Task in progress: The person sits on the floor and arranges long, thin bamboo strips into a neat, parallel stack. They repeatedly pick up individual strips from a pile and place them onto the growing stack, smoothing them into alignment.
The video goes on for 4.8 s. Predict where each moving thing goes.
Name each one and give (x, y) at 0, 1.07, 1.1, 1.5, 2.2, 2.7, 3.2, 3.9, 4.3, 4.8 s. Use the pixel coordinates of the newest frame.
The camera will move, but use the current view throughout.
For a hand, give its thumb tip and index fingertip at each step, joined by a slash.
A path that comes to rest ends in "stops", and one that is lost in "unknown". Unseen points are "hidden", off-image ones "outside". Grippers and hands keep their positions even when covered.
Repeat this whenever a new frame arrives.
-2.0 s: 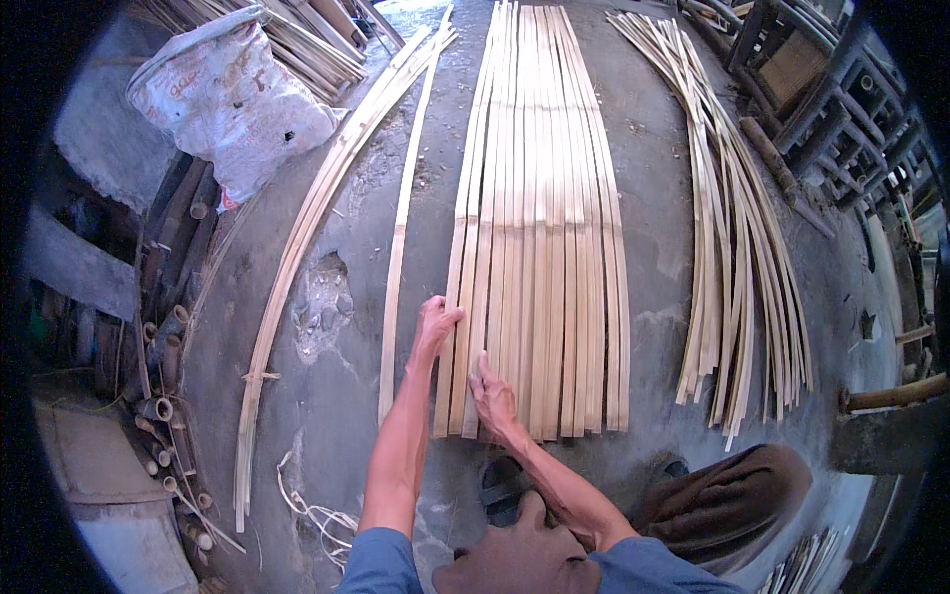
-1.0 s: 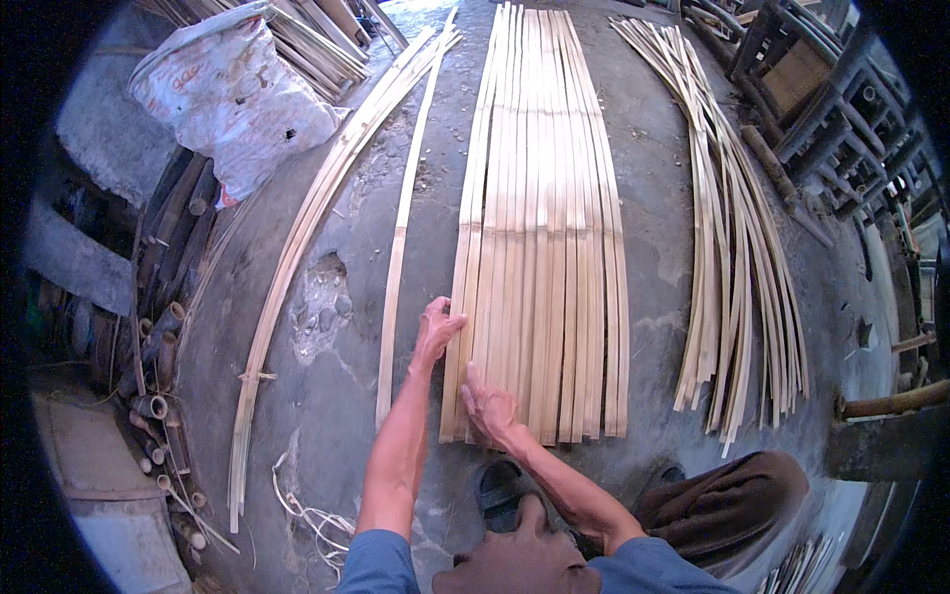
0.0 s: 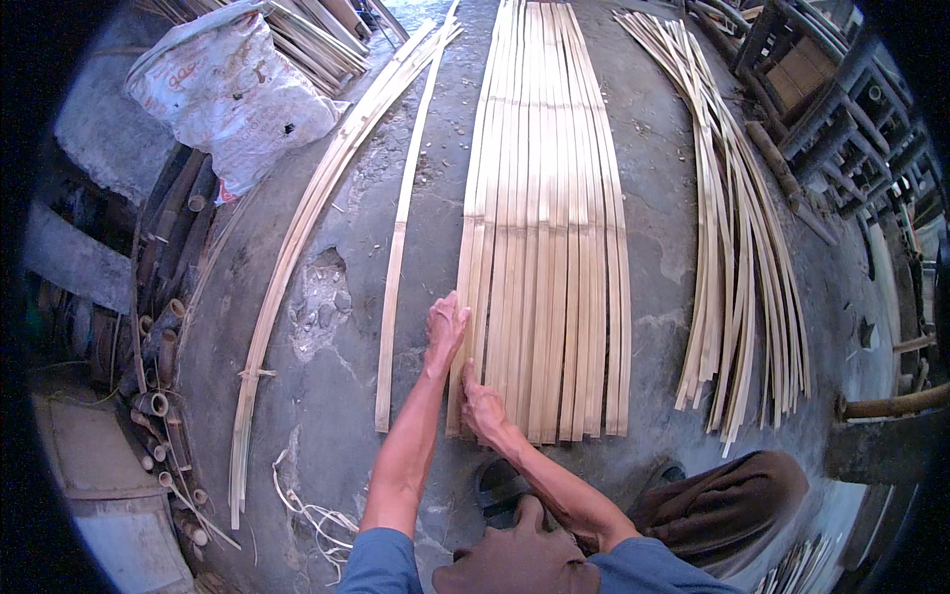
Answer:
long pale bamboo strip: (399, 227) (399, 227) (399, 227) (399, 227) (401, 224) (466, 178) (487, 221) (475, 222) stops
left hand: (465, 310)/(458, 297) (464, 316)/(452, 294) (462, 318)/(449, 297) (417, 321)/(394, 307) (394, 310)/(392, 320) (462, 299)/(469, 313) (457, 331)/(433, 309) (454, 329)/(426, 300) (445, 323)/(435, 311) (443, 319)/(441, 318)
right hand: (464, 395)/(470, 362) (460, 393)/(459, 406) (459, 392)/(457, 405) (470, 401)/(470, 381) (467, 397)/(465, 388) (467, 390)/(475, 362) (471, 381)/(486, 358) (461, 377)/(470, 356) (455, 384)/(464, 363) (457, 388)/(467, 365)

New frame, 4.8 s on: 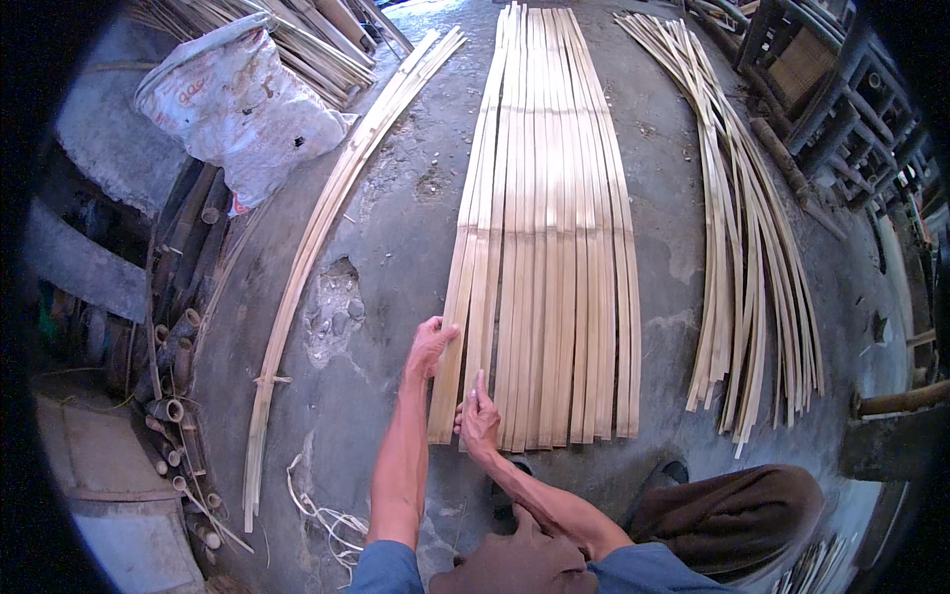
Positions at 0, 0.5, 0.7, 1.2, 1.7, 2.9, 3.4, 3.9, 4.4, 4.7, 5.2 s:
pair of pale bamboo strips: (468, 229) (467, 214) (459, 209) (460, 215) (461, 223) (466, 227) stops
left hand: (457, 323)/(455, 322) (457, 305)/(458, 312) (458, 294)/(461, 303) (455, 306)/(451, 312) (458, 313)/(453, 319) (465, 319)/(464, 320) (468, 324)/(463, 325) (467, 325)/(456, 301) (470, 329)/(457, 299) (474, 333)/(463, 300) (477, 335)/(468, 303)
right hand: (470, 391)/(480, 368) (476, 381)/(488, 357) (479, 376)/(492, 351) (469, 385)/(484, 364) (463, 397)/(482, 365) (453, 409)/(470, 375) (451, 409)/(470, 379) (467, 387)/(471, 356) (465, 393)/(465, 360) (471, 392)/(471, 362) (476, 392)/(473, 365)

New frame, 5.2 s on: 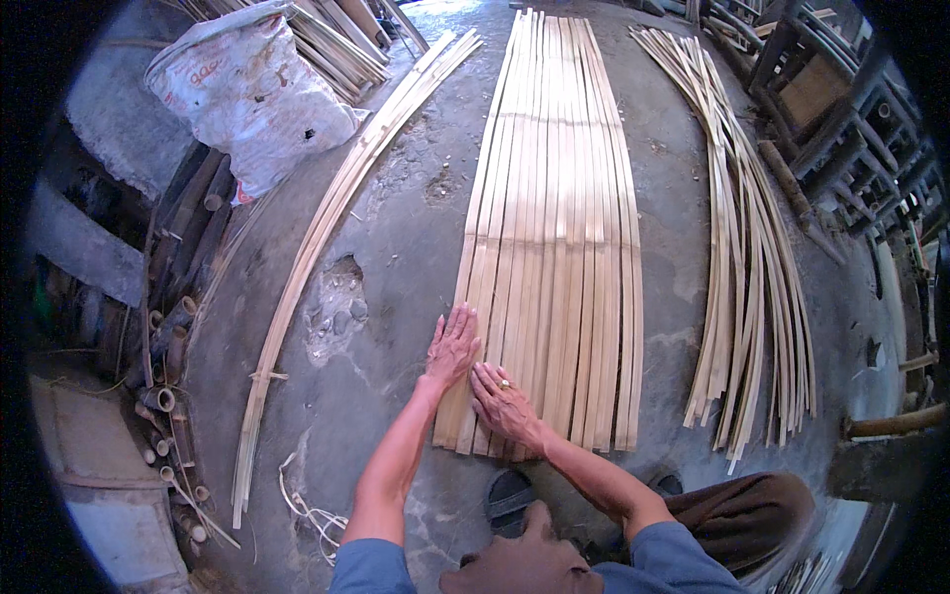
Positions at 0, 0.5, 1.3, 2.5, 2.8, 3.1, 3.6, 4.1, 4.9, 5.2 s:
long pale bamboo strip: hidden hidden (736, 246) (744, 258) (744, 238) (681, 245) (657, 253) (657, 250) (651, 259) (649, 260)
left hand: (479, 343)/(471, 311) (477, 338)/(462, 309) (514, 360)/(508, 334) (640, 349)/(641, 329) (616, 393)/(616, 380) (595, 400)/(592, 387) (584, 404)/(577, 394) (569, 395)/(563, 386) (550, 388)/(549, 372) (556, 399)/(559, 367)
right hand: (476, 400)/(475, 374) (631, 303)/(631, 297) (623, 387)/(632, 380) (724, 389)/(737, 377) (728, 383)/(737, 369) (668, 377)/(676, 363) (641, 384)/(648, 368) (641, 386)/(650, 371) (638, 397)/(629, 388) (635, 397)/(625, 399)

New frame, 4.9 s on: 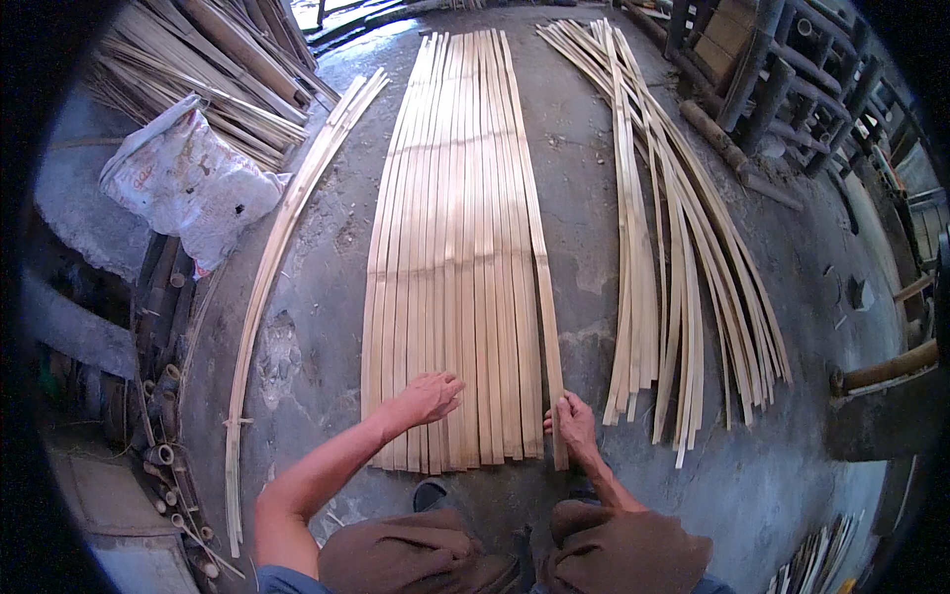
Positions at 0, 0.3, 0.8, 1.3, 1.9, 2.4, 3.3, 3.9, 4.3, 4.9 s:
long pale bamboo strip: (542, 258) (541, 260) (542, 257) (502, 228) (466, 241) (474, 248) (461, 259) (466, 259) (460, 258) (442, 253)
left hand: (459, 402)/(459, 387) (476, 411)/(473, 380) (480, 415)/(475, 382) (484, 411)/(479, 380) (477, 401)/(467, 376) (469, 399)/(461, 374) (466, 402)/(458, 377) (475, 407)/(455, 376) (455, 397)/(439, 368) (446, 395)/(433, 367)
right hand: (561, 399)/(554, 390) (559, 399)/(552, 401) (568, 399)/(562, 399) (527, 384)/(527, 378) (483, 381)/(485, 375) (485, 393)/(491, 379) (478, 398)/(489, 369) (490, 393)/(506, 370) (485, 398)/(507, 358) (451, 395)/(475, 370)

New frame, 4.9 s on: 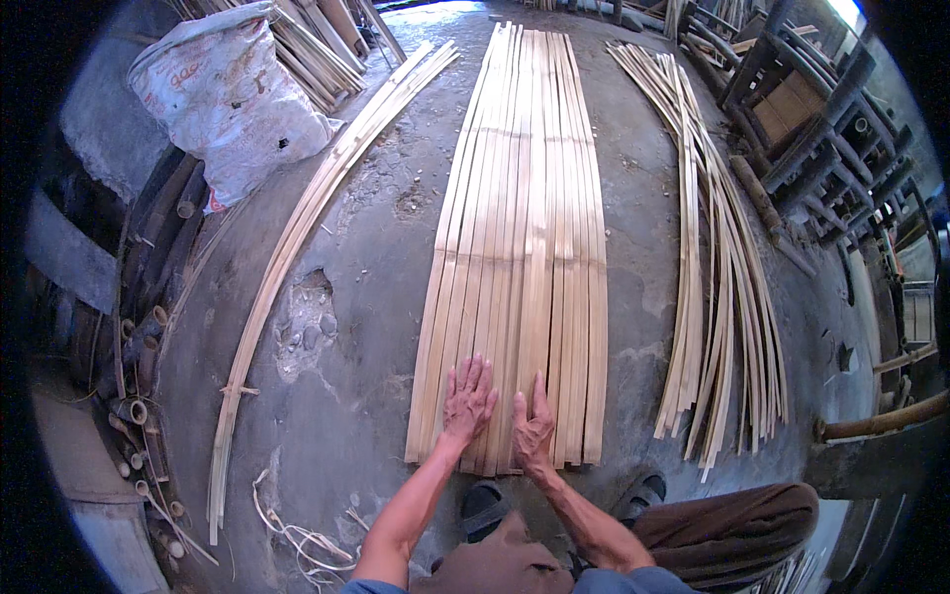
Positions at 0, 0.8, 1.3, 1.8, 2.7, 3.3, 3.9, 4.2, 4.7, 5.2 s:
long pale bamboo strip: (537, 247) (505, 248) (516, 242) (526, 254) (544, 261) (540, 262) (543, 260) (547, 253) (532, 256) (535, 257)
right hand: (517, 394)/(541, 370) (484, 403)/(505, 380) (488, 401)/(510, 379) (503, 407)/(523, 387) (526, 415)/(545, 395) (528, 409)/(546, 386) (526, 410)/(545, 384) (529, 408)/(550, 384) (513, 411)/(534, 387) (519, 410)/(540, 388)

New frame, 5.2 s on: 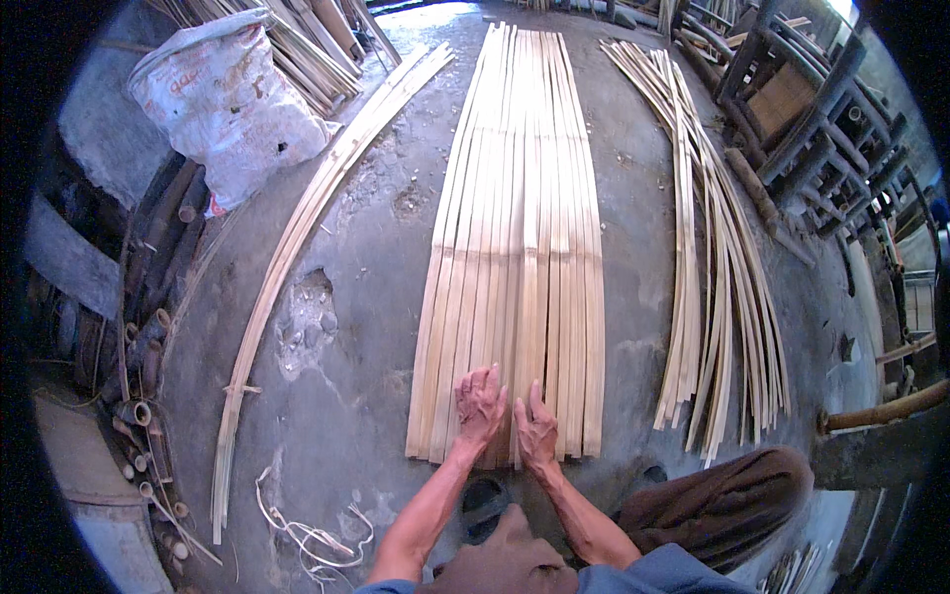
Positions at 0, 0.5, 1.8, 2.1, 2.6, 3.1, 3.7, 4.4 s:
left hand: (503, 390)/(495, 365) (511, 387)/(509, 376) (542, 378)/(526, 366) (548, 375)/(527, 357) (548, 362)/(529, 354) (541, 354)/(530, 356) (535, 356)/(524, 351) (535, 360)/(525, 354)
right hand: (518, 404)/(538, 382) (517, 409)/(534, 381) (526, 410)/(541, 389) (532, 408)/(544, 400) (534, 407)/(548, 388) (534, 410)/(552, 393) (548, 398)/(554, 383) (554, 405)/(556, 387)

